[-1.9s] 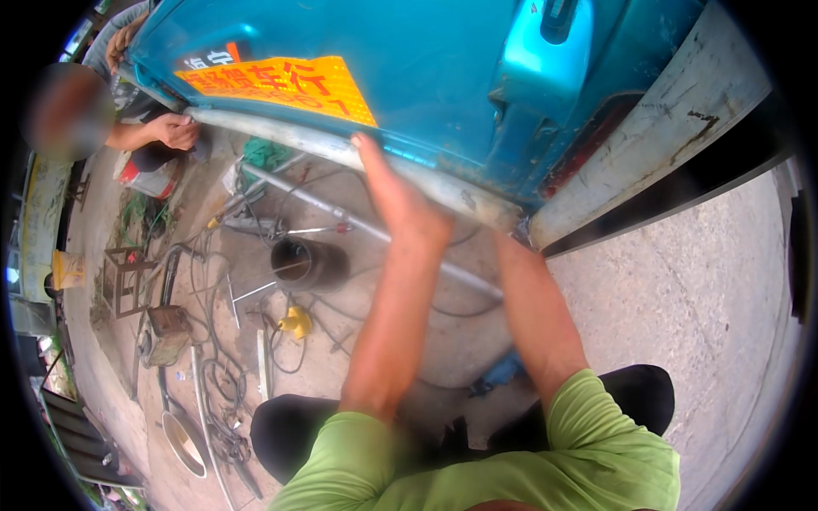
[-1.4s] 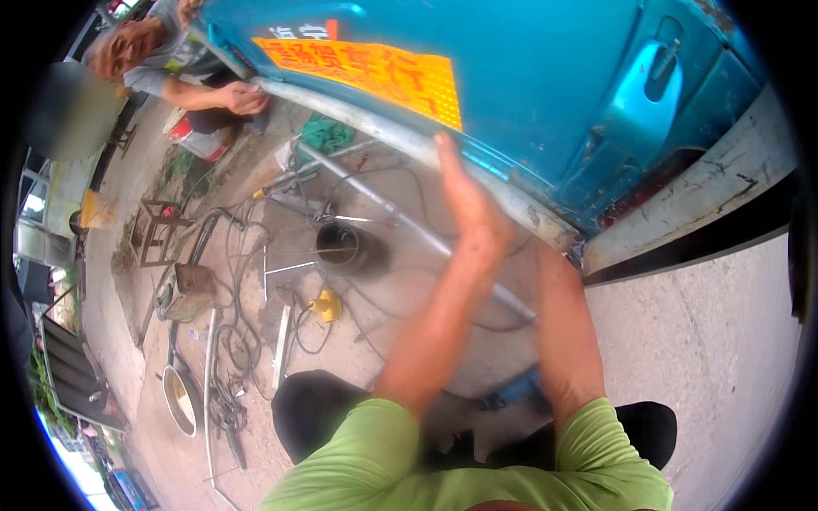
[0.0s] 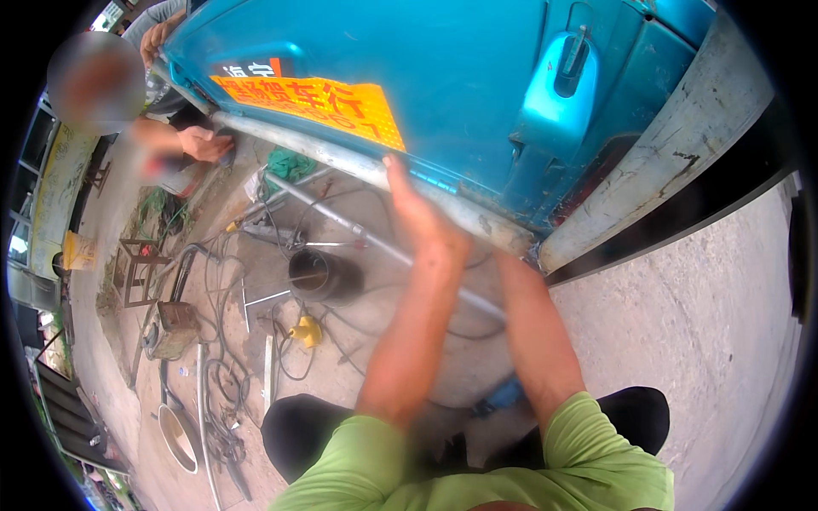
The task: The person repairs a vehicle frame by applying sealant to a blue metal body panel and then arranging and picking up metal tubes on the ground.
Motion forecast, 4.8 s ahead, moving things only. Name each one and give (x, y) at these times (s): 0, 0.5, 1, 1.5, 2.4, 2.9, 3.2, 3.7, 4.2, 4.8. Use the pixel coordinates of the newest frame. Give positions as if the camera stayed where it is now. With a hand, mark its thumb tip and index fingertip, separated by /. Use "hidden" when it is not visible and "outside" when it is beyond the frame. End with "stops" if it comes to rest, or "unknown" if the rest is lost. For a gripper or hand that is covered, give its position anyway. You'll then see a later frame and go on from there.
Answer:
welded gray tube frame: (358, 167) (359, 166) (358, 166) (357, 165) (359, 164) (357, 164) (358, 165) (364, 168) (363, 179) (329, 190)
left hand: (385, 162)/(419, 140) (388, 161)/(415, 142) (390, 158)/(418, 139) (390, 158)/(416, 135) (386, 160)/(426, 136) (386, 162)/(425, 137) (387, 161)/(425, 137) (388, 158)/(417, 140) (389, 174)/(425, 156) (380, 191)/(434, 190)

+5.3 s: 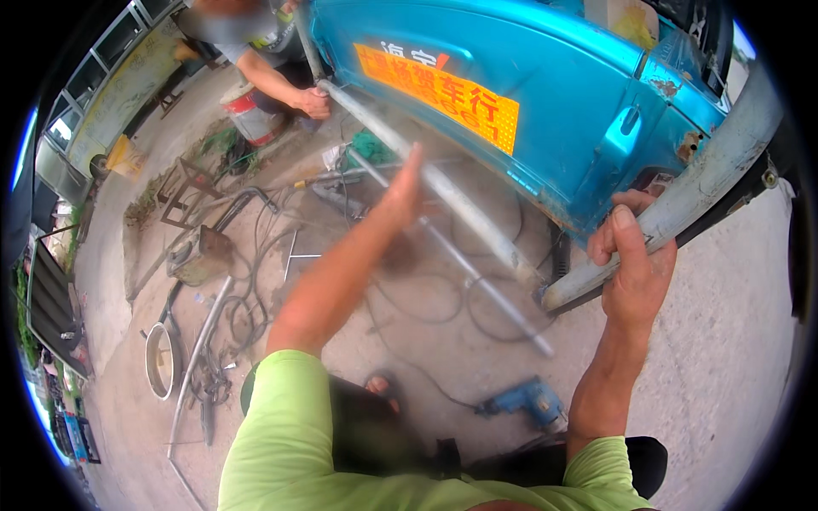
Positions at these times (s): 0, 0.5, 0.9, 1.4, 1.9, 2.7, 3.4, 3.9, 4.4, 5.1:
welded gray tube frame: (412, 156) (378, 151) (365, 165) (369, 160) (360, 165) (322, 183) (257, 245) (214, 363) (233, 378) (251, 377)
left hand: (414, 143)/(437, 168) (376, 111)/(386, 126) (355, 114)/(365, 130) (362, 115)/(372, 130) (352, 124)/(359, 139) (314, 143)/(318, 155) (219, 194)/(230, 206) (185, 273)/(191, 279) (241, 302)/(246, 302) (257, 311)/(274, 306)
right hand: (623, 207)/(615, 198) (610, 231)/(613, 217) (574, 252)/(585, 227) (580, 249)/(589, 228) (540, 268)/(553, 247) (491, 235)/(497, 219) (505, 244)/(464, 173) outside/(350, 450) outside (220, 480)/(218, 452)

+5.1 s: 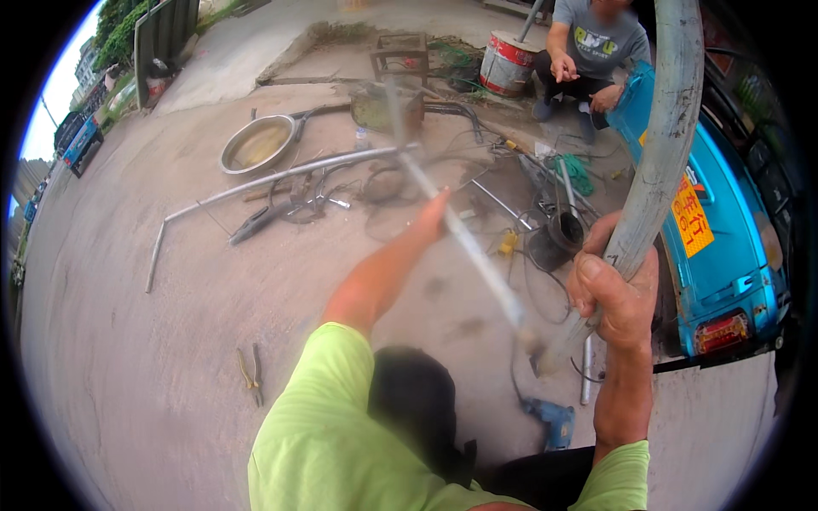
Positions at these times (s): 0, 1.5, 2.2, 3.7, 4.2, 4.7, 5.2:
welded gray tube frame: (454, 224) (423, 251) (421, 257) (440, 246) (451, 255) (446, 256) (444, 254)
left hand: (447, 188)/(451, 197) (169, 274)/(181, 247) (224, 340)/(227, 337) (263, 346)/(265, 353) (272, 355)/(275, 363) (276, 346)/(280, 353) (275, 343)/(282, 351)
right hand: (586, 262)/(590, 242) (442, 287)/(438, 293) (406, 282)/(408, 288) (425, 280)/(429, 281) (436, 297)/(440, 296) (434, 288)/(441, 291) (440, 293)/(447, 287)

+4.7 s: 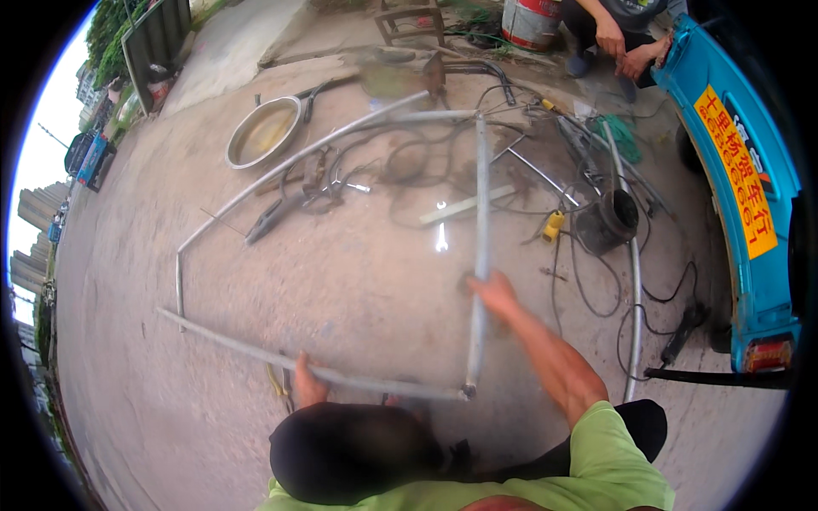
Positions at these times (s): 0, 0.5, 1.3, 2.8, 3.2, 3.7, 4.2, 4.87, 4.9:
welded gray tube frame: (483, 243) (478, 239) (476, 237) (475, 237) (478, 258) (474, 252) (468, 243) (461, 232) (461, 232)
left hand: (303, 351)/(307, 358) (303, 346)/(310, 355) (301, 345)/(314, 353) (301, 346)/(308, 353) (300, 349)/(312, 355) (299, 346)/(309, 354) (296, 337)/(304, 350) (325, 321)/(330, 323) (329, 321)/(335, 319)
right hand: (471, 282)/(478, 283) (477, 287)/(485, 276) (479, 291)/(487, 277) (435, 293)/(447, 247) (491, 285)/(497, 280) (484, 295)/(491, 282) (472, 293)/(480, 279) (481, 303)/(490, 305) (481, 303)/(491, 305)

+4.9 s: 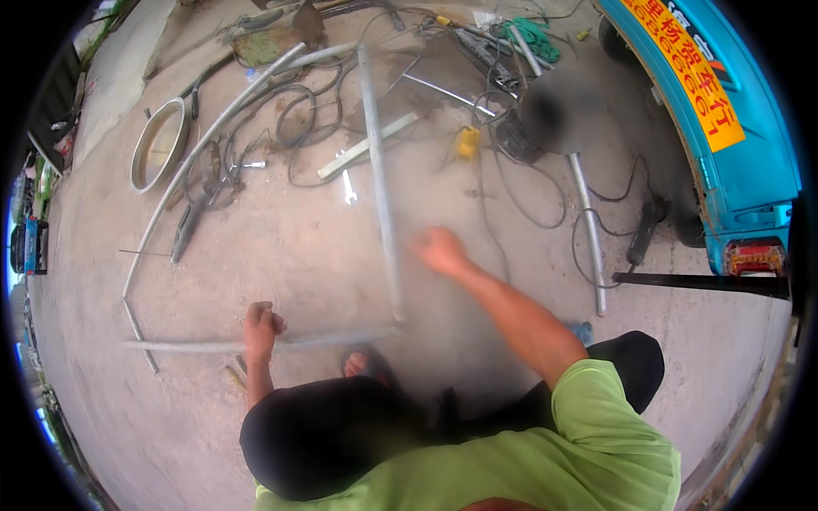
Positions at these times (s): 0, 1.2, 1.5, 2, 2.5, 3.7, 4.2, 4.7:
long silver pipe with ringed joint: (575, 160) (575, 160) (575, 160) (575, 160) (561, 129) (580, 117) (578, 84) (534, 24)
left hand: (267, 311)/(272, 307) (320, 242)/(310, 218) (323, 242)/(313, 219) (323, 241)/(311, 218) (317, 250)/(308, 222) (317, 250)/(309, 222) (317, 250)/(308, 223) (317, 243)/(311, 219)
right hand: (411, 245)/(424, 244) (593, 278)/(599, 274) (639, 367)/(644, 363) (584, 349)/(589, 343) (574, 213)/(580, 208) (589, 185)/(597, 198) (589, 153)/(589, 161) (567, 109)/(562, 118)

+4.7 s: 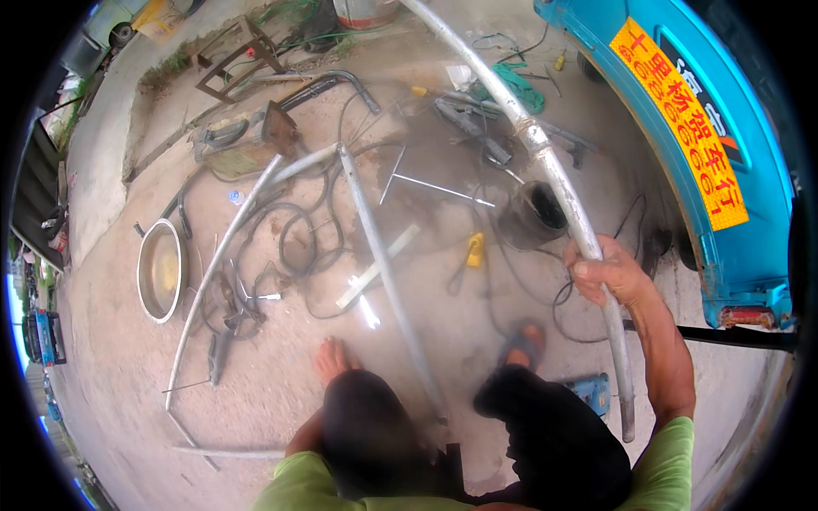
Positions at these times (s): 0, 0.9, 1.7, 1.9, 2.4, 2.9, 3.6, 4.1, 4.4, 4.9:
long silver pipe with ringed joint: (543, 153) (439, 114) (448, 173) (454, 167) (536, 175) (600, 209) (583, 212) (577, 209) (580, 209) (571, 204)
left hand: (350, 359)/(340, 342) (357, 361)/(343, 343) (357, 360)/(342, 341) (355, 361)/(341, 342) (351, 360)/(339, 341) (352, 361)/(340, 342) (351, 360)/(338, 341) (349, 362)/(338, 343) (334, 301)/(334, 309) (481, 264)/(460, 249)
right hand: (579, 271)/(572, 265) (499, 240)/(504, 236) (504, 262)/(513, 257) (505, 258)/(512, 253) (558, 255)/(564, 259) (608, 258)/(599, 270) (580, 260)/(589, 264) (580, 271)/(589, 261) (580, 284)/(587, 278) (573, 268)/(579, 258)

